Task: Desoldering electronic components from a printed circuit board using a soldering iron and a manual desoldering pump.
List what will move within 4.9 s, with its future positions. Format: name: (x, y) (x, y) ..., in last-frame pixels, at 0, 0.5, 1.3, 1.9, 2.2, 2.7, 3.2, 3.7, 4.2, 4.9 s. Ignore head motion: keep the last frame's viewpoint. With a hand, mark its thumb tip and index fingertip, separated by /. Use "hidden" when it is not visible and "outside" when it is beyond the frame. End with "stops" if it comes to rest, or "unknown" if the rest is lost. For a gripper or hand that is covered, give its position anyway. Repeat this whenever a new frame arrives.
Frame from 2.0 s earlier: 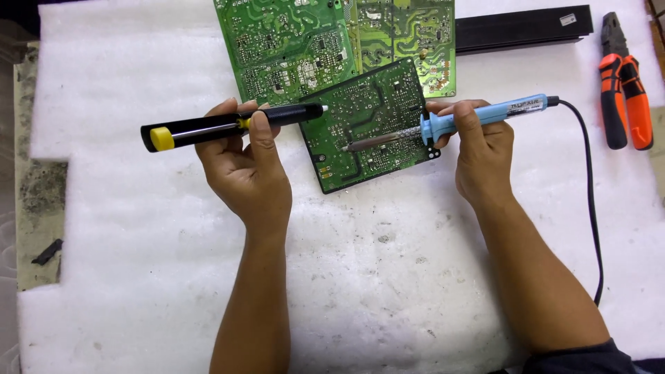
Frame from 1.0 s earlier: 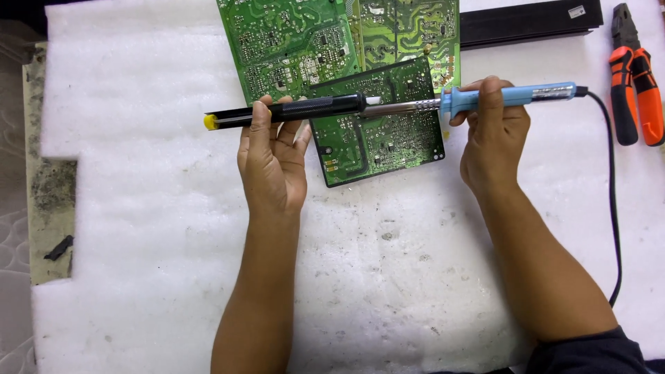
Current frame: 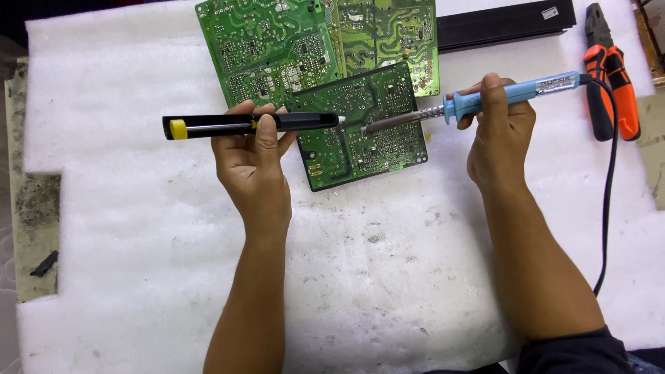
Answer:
black and yellow desoldering pump: (253, 124) (259, 125) (251, 126) (249, 122) (243, 122) (249, 122) (252, 122) (235, 121) stops
blue-handled soldering iron: (472, 104) (485, 95) (481, 97) (486, 98) (462, 105) (476, 101) (501, 94) (457, 92) stops
left hand: (267, 123)/(250, 108) (284, 126)/(260, 109) (274, 123)/(249, 108) (269, 121)/(250, 105) (262, 121)/(242, 103) (271, 121)/(250, 103) (277, 122)/(256, 106) (258, 120)/(236, 104) stops
right hand: (494, 74)/(473, 93) (510, 68)/(484, 86) (512, 69)/(483, 87) (510, 70)/(488, 88) (481, 79)/(461, 94) (497, 72)/(474, 90) (524, 65)/(500, 86) (487, 70)/(457, 84) (495, 73)/(463, 82) (489, 71)/(460, 80)

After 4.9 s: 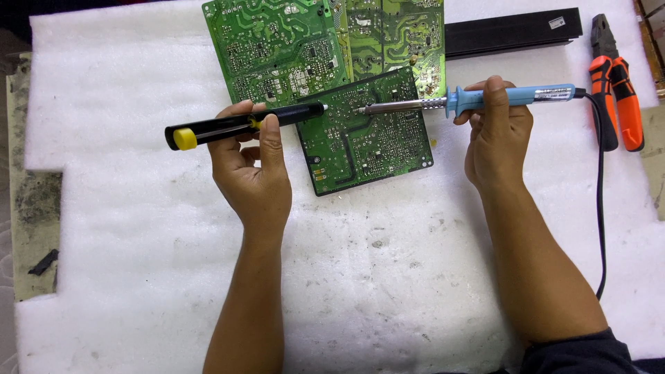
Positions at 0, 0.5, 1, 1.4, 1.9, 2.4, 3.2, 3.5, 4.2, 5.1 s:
black and yellow desoldering pump: (246, 124) (241, 125) (246, 122) (244, 124) (261, 120) (271, 122) (259, 122) (265, 125) (265, 127) (226, 126)
blue-handled soldering iron: (469, 101) (466, 102) (465, 103) (470, 102) (469, 103) (477, 106) (473, 104) (471, 111) (473, 99) (451, 106)
left hand: (269, 119)/(249, 108) (260, 117)/(241, 108) (270, 119)/(250, 110) (268, 120)/(247, 109) (235, 119)/(239, 118) (245, 120)/(250, 119) (272, 120)/(259, 108) (284, 125)/(268, 112) (287, 127)/(271, 114) (225, 125)/(229, 112)
right hand: (498, 81)/(469, 89) (495, 77)/(468, 87) (487, 80)/(469, 94) (497, 78)/(474, 97) (491, 81)/(477, 92) (493, 87)/(480, 94) (482, 88)/(473, 95) (476, 102)/(473, 101) (490, 81)/(480, 89) (465, 94)/(453, 96)

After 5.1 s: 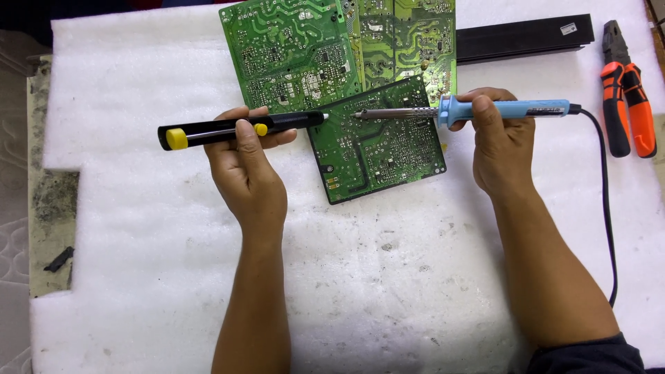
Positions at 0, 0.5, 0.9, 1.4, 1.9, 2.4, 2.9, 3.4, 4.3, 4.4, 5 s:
black and yellow desoldering pump: (243, 128) (235, 128) (239, 128) (288, 121) (250, 124) (294, 132) (302, 134) (303, 134) (308, 139) (306, 140) (242, 135)
blue-handled soldering iron: (462, 110) (436, 129) (484, 113) (515, 113) (501, 112) (502, 111) (515, 111) (505, 115) (515, 111) (524, 110) (468, 113)
left hand: (242, 127)/(246, 115) (258, 127)/(239, 116) (260, 126)/(241, 115) (279, 121)/(273, 112) (250, 120)/(240, 111) (315, 136)/(299, 117) (327, 139)/(313, 123) (328, 141)/(316, 124) (334, 145)/(321, 126) (333, 144)/(321, 127) (268, 136)/(249, 122)
right hand: (477, 98)/(464, 100) (444, 119)/(431, 119) (502, 95)/(481, 103) (539, 88)/(513, 101) (528, 87)/(497, 101) (529, 85)/(500, 101) (539, 83)/(509, 100) (531, 85)/(504, 104) (541, 80)/(513, 100) (548, 79)/(518, 102) (491, 93)/(462, 103)

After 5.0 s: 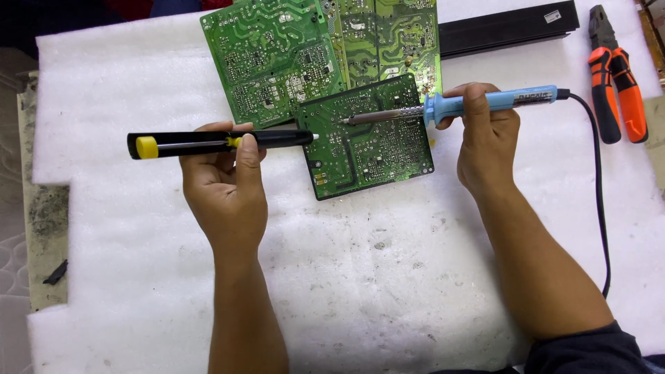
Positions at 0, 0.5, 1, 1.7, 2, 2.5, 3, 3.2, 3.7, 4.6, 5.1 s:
black and yellow desoldering pump: (222, 141) (228, 140) (228, 143) (242, 141) (242, 141) (243, 141) (242, 141) (237, 141) (226, 141) (240, 142) (280, 141)
blue-handled soldering iron: (452, 107) (443, 114) (461, 112) (484, 116) (470, 116) (476, 110) (453, 119) (439, 125) (438, 129) (498, 96) (508, 86)
left hand: (249, 141)/(229, 128) (250, 139)/(234, 132) (256, 142)/(235, 130) (269, 143)/(249, 129) (270, 144)/(249, 129) (270, 144)/(249, 129) (265, 142)/(248, 132) (263, 142)/(243, 132) (251, 139)/(232, 131) (271, 142)/(247, 127) (308, 145)/(290, 129)
right hand: (473, 86)/(446, 98) (463, 92)/(434, 104) (485, 87)/(456, 102) (504, 83)/(475, 109) (492, 84)/(466, 105) (498, 80)/(469, 101) (473, 92)/(440, 110) (460, 99)/(429, 116) (452, 103)/(424, 120) (529, 69)/(492, 88) (545, 62)/(505, 83)

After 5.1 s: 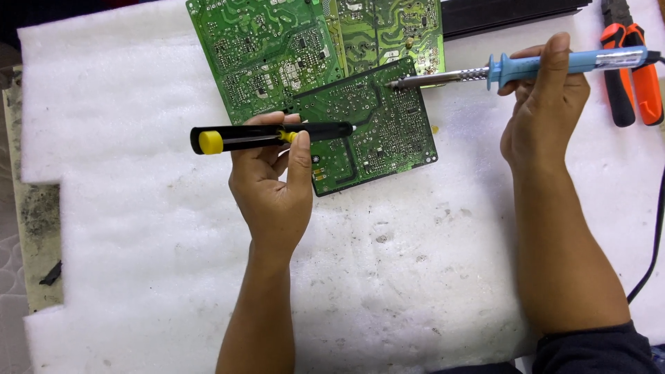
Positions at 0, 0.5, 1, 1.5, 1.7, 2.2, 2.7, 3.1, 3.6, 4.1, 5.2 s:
black and yellow desoldering pump: (272, 135) (274, 135) (280, 138) (255, 141) (257, 139) (256, 137) (257, 138) (252, 138) (234, 137) (234, 136) (218, 133)
blue-handled soldering iron: (516, 69) (494, 76) (494, 76) (498, 79) (490, 72) (486, 85) (500, 87) (480, 93) (466, 100) (457, 114) (436, 108)
left hand: (302, 139)/(283, 122) (304, 138)/(282, 120) (311, 143)/(290, 124) (290, 142)/(264, 123) (293, 142)/(266, 121) (294, 143)/(264, 120) (295, 143)/(267, 120) (288, 142)/(260, 119) (269, 139)/(243, 118) (269, 140)/(245, 118) (254, 133)/(227, 116)
right hand: (558, 41)/(512, 66) (533, 42)/(493, 69) (528, 45)/(494, 66) (528, 43)/(495, 69) (524, 43)/(489, 66) (512, 50)/(483, 78) (520, 49)/(492, 82) (498, 57)/(471, 85) (480, 67)/(454, 93) (463, 83)/(441, 108) (449, 90)/(429, 97)

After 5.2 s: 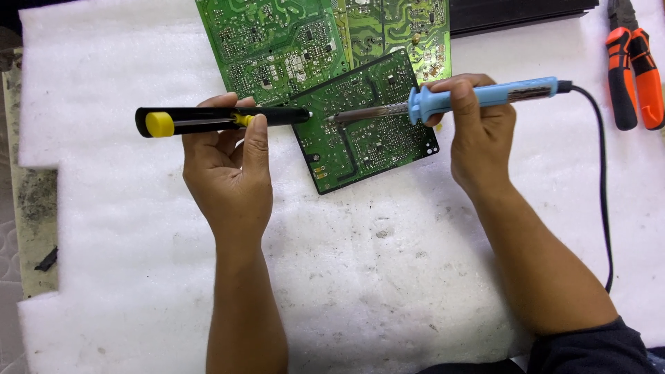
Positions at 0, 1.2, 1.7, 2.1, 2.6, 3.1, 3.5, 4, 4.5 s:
blue-handled soldering iron: (443, 102) (486, 76) (445, 83) (465, 77) (474, 79) (439, 94) (429, 105) (442, 100) (456, 101)
right hand: (456, 84)/(436, 91) (519, 53)/(487, 65) (463, 65)/(440, 70) (489, 55)/(462, 65) (505, 50)/(473, 70) (456, 70)/(433, 81) (438, 86)/(417, 97) (457, 74)/(430, 89) (465, 73)/(439, 94)

